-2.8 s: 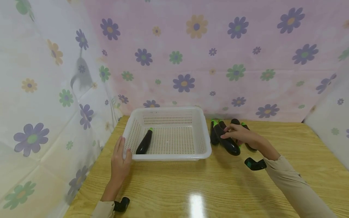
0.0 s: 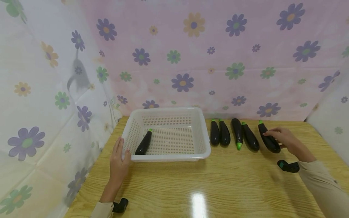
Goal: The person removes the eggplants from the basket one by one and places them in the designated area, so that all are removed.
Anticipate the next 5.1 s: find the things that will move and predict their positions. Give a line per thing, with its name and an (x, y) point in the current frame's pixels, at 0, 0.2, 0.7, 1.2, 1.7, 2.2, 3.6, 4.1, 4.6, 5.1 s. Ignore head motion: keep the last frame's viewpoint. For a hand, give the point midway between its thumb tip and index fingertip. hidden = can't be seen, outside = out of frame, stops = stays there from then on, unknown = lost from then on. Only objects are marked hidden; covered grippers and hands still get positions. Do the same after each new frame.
right hand: (272, 132) (272, 134) (273, 135) (273, 136) (273, 134) (272, 129) (216, 120) (198, 122) (183, 126) (172, 129)

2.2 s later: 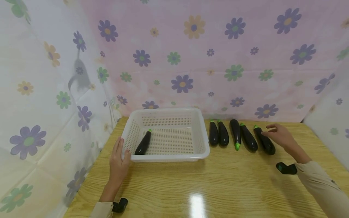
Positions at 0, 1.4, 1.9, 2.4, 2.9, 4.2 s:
right hand: (270, 129) (215, 121) (198, 123) (182, 126) (172, 129) (149, 137)

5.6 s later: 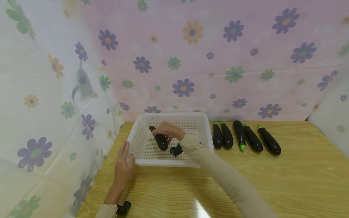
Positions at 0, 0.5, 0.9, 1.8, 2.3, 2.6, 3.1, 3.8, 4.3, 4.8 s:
dark eggplant with green stem: (159, 139) (169, 134) (174, 133) (192, 128) (201, 127) (209, 127) (221, 128) (240, 128) (252, 131) (264, 131)
right hand: (159, 137) (168, 132) (173, 128) (192, 122) (202, 121) (208, 121) (221, 121) (243, 122) (255, 124) (267, 126)

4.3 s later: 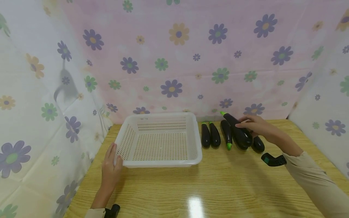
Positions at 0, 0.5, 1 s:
dark eggplant with green stem: (237, 130) (248, 130) (259, 131)
right hand: (240, 123) (251, 124) (263, 125)

